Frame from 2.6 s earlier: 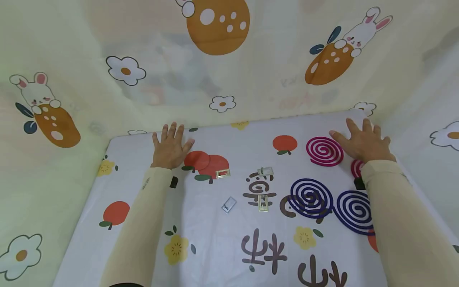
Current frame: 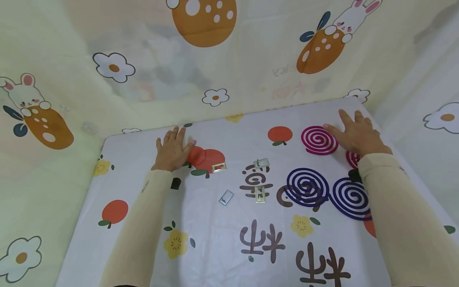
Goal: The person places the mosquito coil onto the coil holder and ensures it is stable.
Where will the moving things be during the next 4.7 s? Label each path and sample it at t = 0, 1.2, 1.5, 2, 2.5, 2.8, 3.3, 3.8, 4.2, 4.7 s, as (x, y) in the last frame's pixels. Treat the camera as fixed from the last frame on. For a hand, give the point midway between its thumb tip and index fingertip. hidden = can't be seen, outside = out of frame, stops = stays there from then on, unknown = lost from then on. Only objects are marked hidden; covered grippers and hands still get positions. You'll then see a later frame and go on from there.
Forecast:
purple mosquito coil: (307, 187) (307, 187) (307, 187) (305, 188) (304, 187) (304, 187) (302, 186) (300, 184) (298, 181) (297, 182)
gold-tinted metal coil holder: (260, 195) (260, 195) (260, 195) (260, 196) (269, 198) stops
left hand: (198, 135) (260, 182) (266, 189) (267, 190) (267, 193) (270, 195) (274, 197) (275, 197) (275, 197) (269, 202)
right hand: (338, 119) (313, 165) (311, 172) (314, 178) (312, 176) (313, 176) (311, 173) (309, 171) stops

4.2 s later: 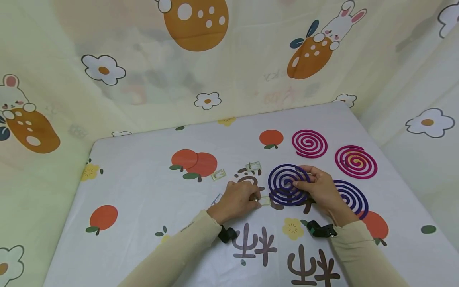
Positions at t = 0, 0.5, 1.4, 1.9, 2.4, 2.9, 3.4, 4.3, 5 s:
purple mosquito coil: (289, 184) (288, 184) (278, 193) (274, 196) (271, 197) (270, 198) stops
left hand: (267, 200) (261, 205) (265, 211) stops
right hand: (300, 174) (299, 173) (287, 178) (283, 180) (280, 181) (278, 182) (277, 183) stops

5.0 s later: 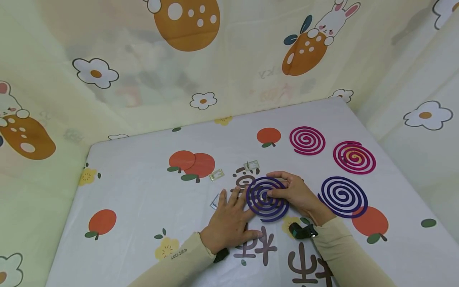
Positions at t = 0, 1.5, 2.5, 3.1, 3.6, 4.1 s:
right hand: (273, 184) (273, 184) (272, 183) (275, 182) (280, 182) (283, 182)

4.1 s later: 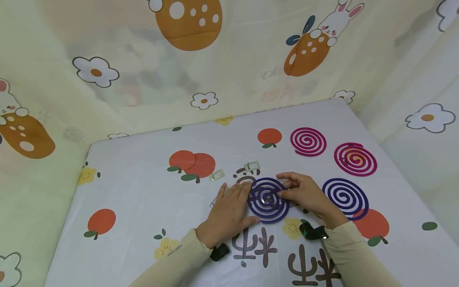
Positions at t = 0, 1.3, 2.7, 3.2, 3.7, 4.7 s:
purple mosquito coil: (268, 199) (276, 193) (281, 188) (286, 182) (290, 177) (291, 175)
right hand: (283, 183) (289, 179) (293, 174) (298, 169) (302, 167) (305, 166)

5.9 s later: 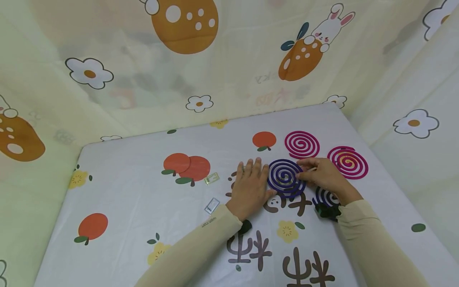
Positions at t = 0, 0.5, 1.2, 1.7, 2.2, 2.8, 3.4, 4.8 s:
silver metal coil holder: (212, 206) (212, 206) (212, 206) (212, 206) (212, 206) (212, 206) (212, 206) (223, 212)
right hand: (301, 169) (301, 169) (302, 170) (300, 170) (304, 164) (332, 169) (342, 179) (344, 197)

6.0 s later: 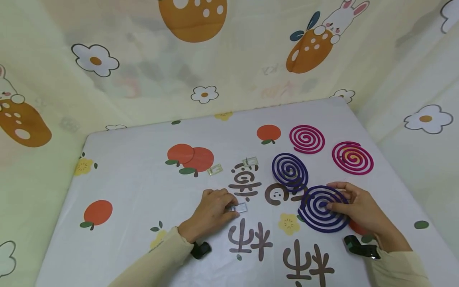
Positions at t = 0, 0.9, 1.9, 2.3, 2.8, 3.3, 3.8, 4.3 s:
purple mosquito coil: (324, 208) (299, 213) (280, 216) (274, 215) (266, 214) (261, 214) stops
silver metal coil holder: (240, 208) (244, 211) (250, 212) hidden hidden hidden hidden hidden
left hand: (245, 208) (243, 218) (250, 225) unknown
right hand: (330, 194) (304, 197) (286, 197) (279, 197) (271, 196) (268, 196) (266, 196) (263, 196)

